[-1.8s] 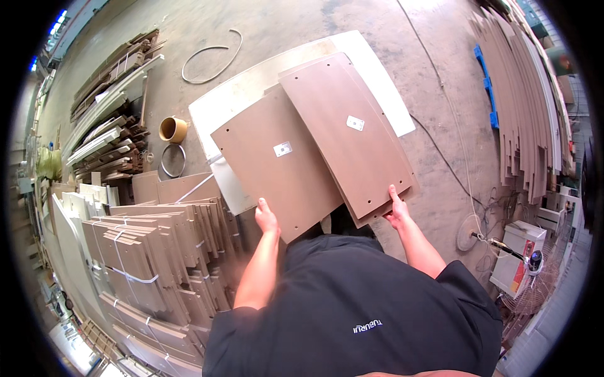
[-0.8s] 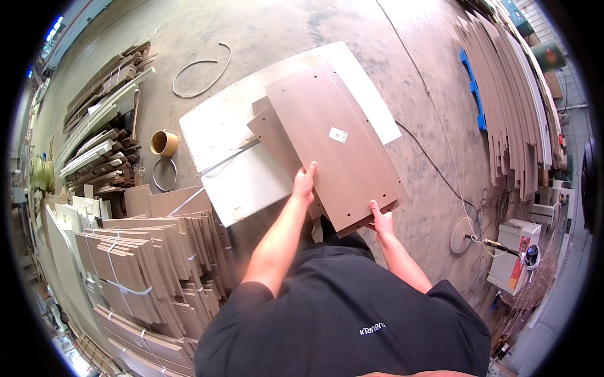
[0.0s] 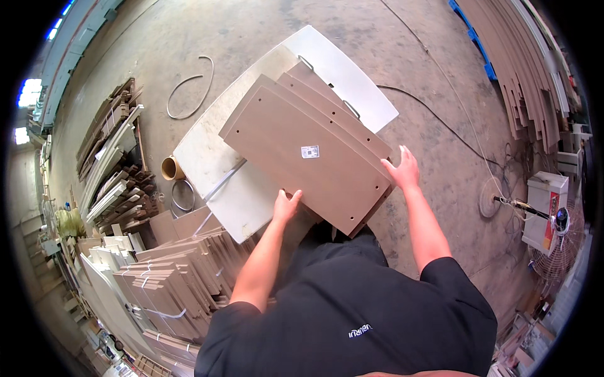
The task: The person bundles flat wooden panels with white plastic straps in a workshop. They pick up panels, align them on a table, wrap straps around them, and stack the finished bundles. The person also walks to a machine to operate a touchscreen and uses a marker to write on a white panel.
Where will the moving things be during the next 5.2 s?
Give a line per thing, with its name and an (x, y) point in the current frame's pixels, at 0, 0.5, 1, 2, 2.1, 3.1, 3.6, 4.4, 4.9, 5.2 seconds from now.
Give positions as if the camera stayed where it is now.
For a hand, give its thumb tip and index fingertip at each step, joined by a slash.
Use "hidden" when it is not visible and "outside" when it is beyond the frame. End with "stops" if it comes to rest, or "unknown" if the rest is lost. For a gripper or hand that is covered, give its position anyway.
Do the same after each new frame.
white plastic strap: (219, 186) (219, 186) (219, 186) (219, 186) (219, 186) (219, 186) (219, 186) (219, 186) (231, 182) (206, 189)
left hand: (299, 190)/(289, 192) (291, 179)/(281, 174) (292, 178)/(281, 172) (319, 201)/(294, 194) (319, 201)/(294, 194) (322, 211)/(302, 203) (324, 208)/(307, 205) (314, 212)/(304, 207) (208, 194)/(217, 200) (166, 209)/(162, 209)
right hand: (385, 161)/(404, 148) (379, 161)/(384, 155) (378, 155)/(384, 149) (359, 160)/(363, 141) (360, 160)/(363, 141) (372, 156)/(381, 147) (376, 145)/(378, 148) (385, 153)/(388, 147) (395, 156)/(398, 143) (359, 146)/(359, 132)

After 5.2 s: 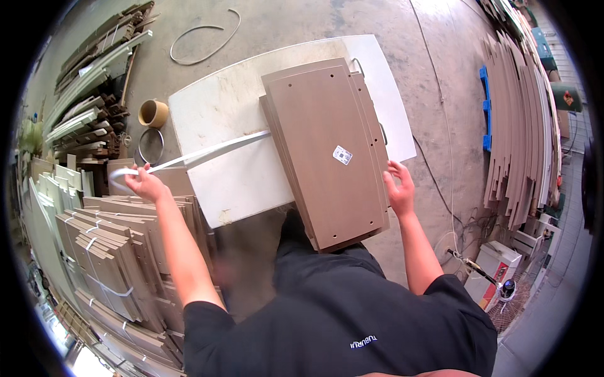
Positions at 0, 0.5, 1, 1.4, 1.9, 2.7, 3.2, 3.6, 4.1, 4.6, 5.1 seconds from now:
stack of brown wooden panels: (327, 151) (327, 151) (327, 151) (327, 151) (327, 151) (326, 149) (328, 152) (332, 155) (330, 155) (330, 151) (317, 110)
white plastic strap: (193, 156) (294, 146) (299, 129) (286, 124) (289, 119) (291, 49) stops
left hand: (139, 166)/(134, 165) (244, 169)/(252, 152) (157, 183)/(148, 170) (161, 183)/(152, 171) (206, 172)/(192, 160) (319, 210)/(313, 196) (323, 226)/(302, 222) (322, 226)/(306, 221) (317, 226)/(307, 223) (312, 232)/(310, 232) (292, 184)/(288, 186)
right hand: (387, 174)/(391, 162) (345, 136)/(341, 134) (415, 109)/(415, 107) (383, 95)/(383, 92) (376, 125)/(379, 120) (385, 179)/(382, 181) (386, 190)/(389, 182) (387, 204)/(394, 199) (381, 200)/(378, 201) (376, 206)/(377, 207) (364, 160)/(364, 163)

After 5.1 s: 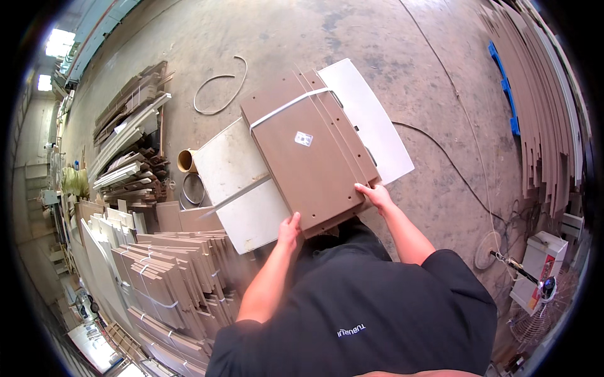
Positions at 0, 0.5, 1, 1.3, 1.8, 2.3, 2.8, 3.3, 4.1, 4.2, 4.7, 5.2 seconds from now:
stack of brown wooden panels: (310, 149) (305, 136) (299, 133) stops
white plastic strap: (236, 194) (236, 194) (235, 201) (207, 200) (264, 175) (298, 157) (290, 164) (316, 149) stops
left hand: (299, 215)/(299, 215) (285, 202)/(283, 197) (222, 206)/(228, 209) (189, 205)/(185, 204) (210, 203)/(207, 200) (192, 203)/(185, 199) (208, 207)/(197, 201) (250, 207)/(236, 197) (350, 264)/(348, 255) (357, 260)/(354, 252) (424, 206)/(420, 199) (448, 140)/(443, 139)
right hand: (357, 187)/(364, 188) (364, 184)/(374, 182) (369, 211)/(376, 202) (318, 195)/(319, 181) (317, 156)/(313, 153) (400, 117)/(398, 114) (358, 128)/(358, 126) (394, 155)/(396, 151) (415, 218)/(406, 228) (416, 217)/(411, 227) (467, 196)/(467, 197) (488, 143)/(487, 148)

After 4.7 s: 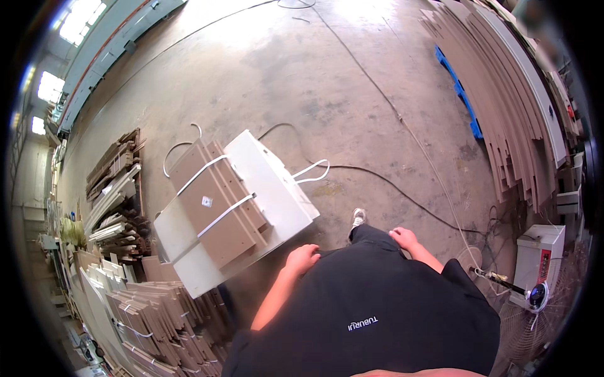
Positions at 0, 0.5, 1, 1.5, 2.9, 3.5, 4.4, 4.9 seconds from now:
left hand: (319, 255)/(317, 248) (336, 187)/(335, 186) (324, 79)/(324, 78) (250, 106)/(253, 108) (160, 87)/(163, 88) (122, 82)/(123, 84) (113, 103)/(113, 104) (95, 100)/(96, 100)
right hand: (391, 233)/(395, 233) (405, 171)/(406, 177) (414, 105)/(413, 111) (325, 37)/(327, 40) (165, 41)/(167, 42) (153, 55)/(155, 55) (118, 71)/(120, 70) (114, 78)/(116, 79)

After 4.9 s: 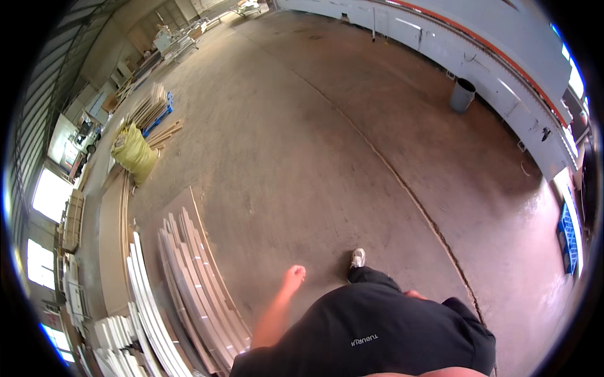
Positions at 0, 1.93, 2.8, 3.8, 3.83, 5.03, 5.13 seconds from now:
left hand: (304, 270)/(305, 269) (267, 73)/(268, 75) (261, 53)/(261, 54) (254, 35)/(254, 36) (253, 35)/(253, 36) (241, 26)/(241, 27) (240, 27)/(240, 28)
right hand: (395, 296)/(396, 295) (312, 56)/(313, 59) (290, 29)/(291, 30) (277, 23)/(277, 23) (276, 22)/(277, 23) (259, 17)/(260, 17) (259, 17)/(259, 17)

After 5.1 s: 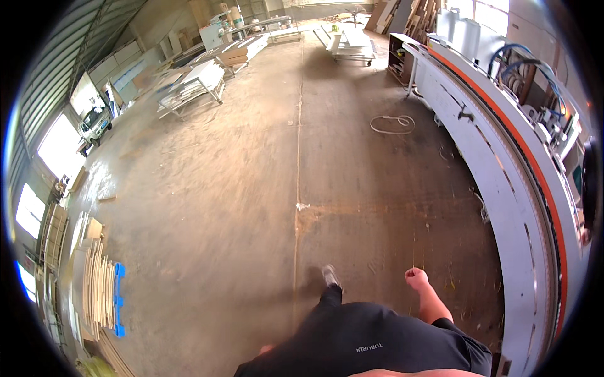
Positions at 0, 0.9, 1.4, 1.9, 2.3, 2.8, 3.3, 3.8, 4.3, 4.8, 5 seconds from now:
left hand: (283, 344)/(282, 344) (311, 165)/(308, 168) (315, 124)/(315, 126) (333, 70)/(332, 71) (340, 74)/(339, 76) (358, 54)/(358, 55) (387, 44)/(387, 45) (422, 34)/(423, 33) (443, 30)/(444, 30) stops
right hand: (406, 279)/(405, 276) (380, 154)/(380, 157) (376, 109)/(376, 110) (374, 96)/(375, 99) (384, 66)/(385, 69) (393, 66)/(391, 69) (409, 55)/(411, 57) (414, 47)/(416, 48) (402, 47)/(402, 49) stops

